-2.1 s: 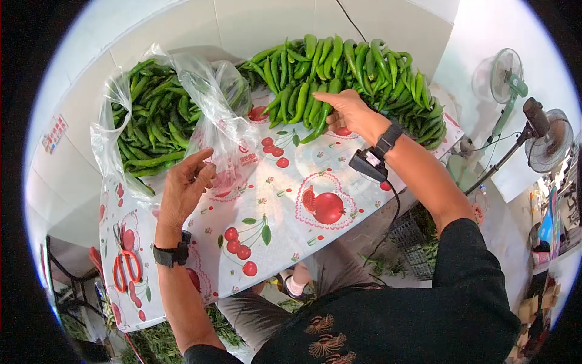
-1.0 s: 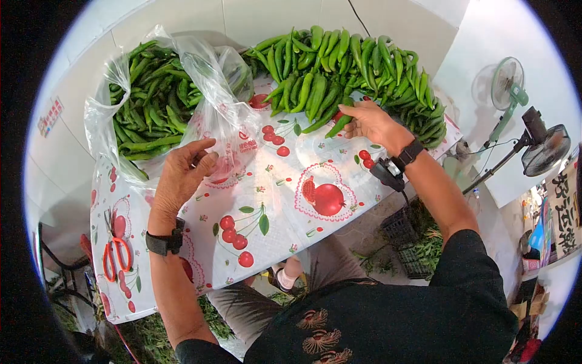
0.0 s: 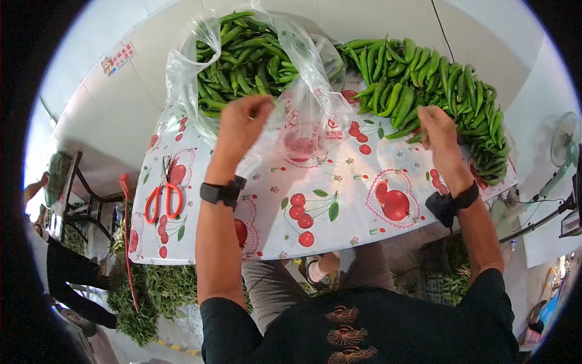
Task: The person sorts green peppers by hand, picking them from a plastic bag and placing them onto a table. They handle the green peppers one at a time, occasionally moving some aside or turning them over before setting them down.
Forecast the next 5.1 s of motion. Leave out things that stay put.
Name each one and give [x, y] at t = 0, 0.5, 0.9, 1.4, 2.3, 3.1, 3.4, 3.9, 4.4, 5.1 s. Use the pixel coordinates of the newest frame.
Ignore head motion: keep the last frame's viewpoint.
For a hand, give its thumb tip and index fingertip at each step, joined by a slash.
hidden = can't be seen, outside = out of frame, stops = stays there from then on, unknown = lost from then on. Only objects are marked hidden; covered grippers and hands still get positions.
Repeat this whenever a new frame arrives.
plump bright green pepper: hidden hidden hidden [228, 115] [300, 111] [287, 125] [286, 122] [296, 129] [298, 140] [296, 140]
left hand: [271, 107]/[269, 100] [262, 103]/[266, 95] [265, 115]/[267, 111] [255, 113]/[254, 109] [310, 119]/[299, 110] [295, 122]/[300, 114] [294, 119]/[299, 108] [297, 124]/[299, 113] [303, 135]/[305, 122] [304, 134]/[300, 122]
right hand: [419, 109]/[417, 118] [292, 158]/[297, 157] [298, 167]/[301, 164] [296, 164]/[299, 162] [311, 143]/[304, 126] [309, 128]/[305, 135] [311, 128]/[302, 131] [306, 136]/[300, 143] [306, 139]/[299, 136] [306, 138]/[302, 128]

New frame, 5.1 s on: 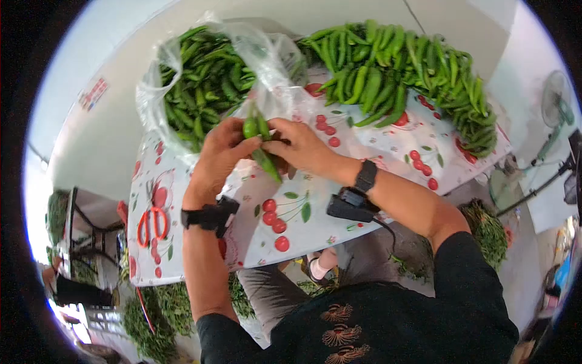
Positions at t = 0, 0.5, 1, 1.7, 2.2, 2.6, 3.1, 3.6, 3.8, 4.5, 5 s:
plump bright green pepper: [256, 147] [260, 141] [269, 130] [395, 105] [393, 106] [391, 106] [390, 102] [389, 106] [389, 106] [414, 121] [411, 122]
slender green pepper: [264, 133] [270, 134] [286, 125] [406, 113] [403, 112] [400, 112] [396, 113] hidden hidden hidden hidden
left hand: [260, 140]/[256, 129] [262, 133]/[258, 120] [274, 141]/[271, 124] [279, 146]/[281, 130] [283, 150]/[285, 137] [285, 154]/[285, 141] stops
right hand: [265, 143]/[261, 133] [264, 152]/[264, 142] [269, 136]/[272, 135] [395, 96]/[396, 106] [397, 93]/[402, 104] [399, 92]/[401, 98] [395, 84]/[399, 87] [386, 79]/[397, 74] [387, 81]/[396, 73] [401, 76]/[404, 73] [409, 114]/[416, 100]

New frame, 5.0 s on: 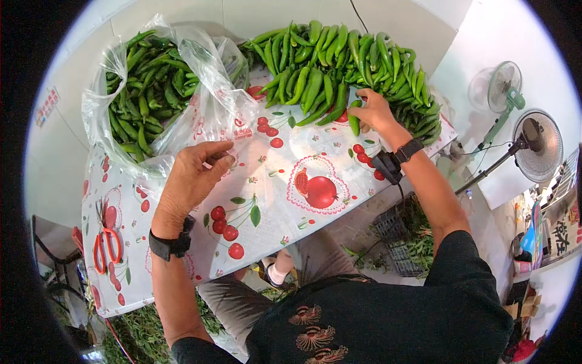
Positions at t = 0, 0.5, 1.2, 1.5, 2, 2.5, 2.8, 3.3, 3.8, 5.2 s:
plump bright green pepper: [354, 117] [338, 102] [337, 101] [335, 103] [337, 101] stops
long light green pepper: hidden hidden hidden hidden hidden hidden [142, 133] [144, 136] [140, 144] [181, 123]
long green pepper: hidden hidden hidden hidden hidden hidden hidden hidden [128, 178] [160, 147]
left hand: [229, 161]/[229, 148] [230, 161]/[230, 145] [231, 163]/[229, 148] [230, 161]/[229, 146] [207, 151]/[208, 136] [148, 132]/[150, 122] [144, 163]/[143, 151] [145, 137]/[139, 130] [144, 154]/[136, 137] [166, 141]/[170, 136]
right hand: [351, 110]/[358, 97] [343, 90]/[347, 80] [340, 94]/[346, 88] [334, 99]/[338, 85] [320, 89]/[320, 82] [187, 130]/[179, 120] [202, 155]/[192, 140] [203, 154]/[198, 146] [197, 162]/[195, 157] [191, 127]/[192, 120]

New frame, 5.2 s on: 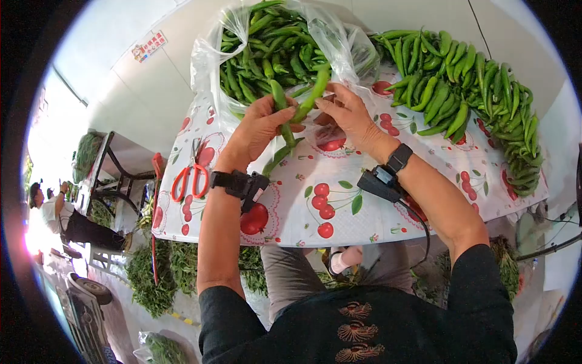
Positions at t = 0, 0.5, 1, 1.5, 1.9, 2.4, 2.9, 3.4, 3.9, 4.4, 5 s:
long light green pepper: [312, 96] [333, 113] [349, 109] [376, 102] [371, 109] [400, 67] [423, 89] [427, 92] [423, 94] stops
long green pepper: [283, 111] [305, 111] [304, 90] [331, 78] [338, 102] [322, 95] [330, 98] [332, 99] [334, 98] [342, 100] [437, 99]
left hand: [291, 107]/[295, 104] [317, 111]/[323, 99] [297, 81]/[306, 83] [304, 87]/[315, 82] [333, 113]/[337, 113] [319, 108]/[325, 111] [325, 114]/[331, 119] [326, 115]/[332, 118] [327, 111]/[332, 109] [332, 115]/[340, 114] [330, 117]/[340, 117]
right hand: [318, 102]/[319, 96] [321, 94]/[323, 108] [331, 105]/[331, 100] [362, 82]/[357, 87] [352, 91]/[352, 98] [396, 59]/[392, 60] [427, 72]/[436, 63] [431, 74]/[434, 61] [346, 118]/[352, 99] [342, 117]/[352, 110] [438, 83]/[443, 79]

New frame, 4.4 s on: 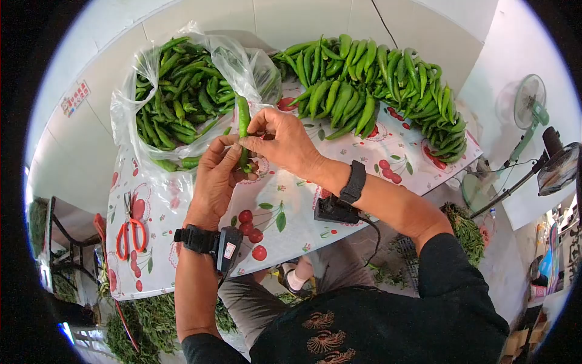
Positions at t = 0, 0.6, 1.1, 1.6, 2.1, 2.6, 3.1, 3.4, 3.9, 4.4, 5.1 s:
long green pepper: [244, 127] [339, 101] [336, 99] stops
tapered dark green pepper: [202, 192] [202, 192] [202, 192] [200, 194] [219, 197] [212, 174] [223, 144] [228, 140] [238, 133] [302, 89] [351, 106]
long curved green pepper: [197, 162] [197, 162] [197, 162] [197, 162] [197, 162] [197, 162] [198, 169] [210, 169] [225, 141] [242, 152] [234, 138]
pointed green pepper with stem: [166, 165] [166, 165] [166, 165] [166, 165] hidden hidden hidden hidden [211, 143] [243, 168] [225, 145]
left hand: [236, 144]/[244, 141] [235, 146]/[244, 143] [183, 137]/[195, 132] [192, 204]/[186, 198] [208, 202]/[203, 195] [169, 174]/[172, 162] [183, 171]/[186, 165] [205, 152]/[203, 150] [222, 142]/[219, 133] [240, 174]/[244, 158] [229, 151]/[222, 134]
right hand: [245, 144]/[254, 134] [338, 86]/[343, 81] [309, 84]/[311, 80] [216, 176]/[217, 171] [224, 202]/[222, 191] [224, 183]/[223, 171] [229, 156]/[232, 141] [233, 147]/[231, 134] [239, 146]/[236, 131] [294, 86]/[295, 76] [358, 100]/[359, 94]

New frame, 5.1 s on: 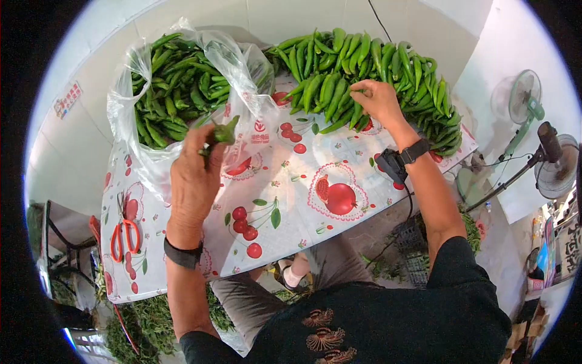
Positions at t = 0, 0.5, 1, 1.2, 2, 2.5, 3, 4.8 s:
long curved green pepper: [224, 131] [228, 140] [236, 137] [244, 118] [352, 102] stops
pointed green pepper with stem: [216, 141] [219, 159] [229, 164] [232, 158] [228, 177] [229, 174] [235, 162] [373, 115]
left hand: [221, 146]/[213, 129] [211, 138]/[211, 127] [214, 142]/[219, 141] [222, 148]/[219, 127] [225, 156]/[214, 129] [231, 157]/[218, 134] [223, 146]/[217, 122] [222, 153]/[224, 141]
right hand: [352, 93]/[354, 88] [329, 94]/[332, 84] [239, 159]/[240, 137] [242, 141]/[244, 131] [347, 79]/[355, 75] [349, 81]/[355, 75] [293, 131]/[289, 123] [380, 114]/[377, 113]

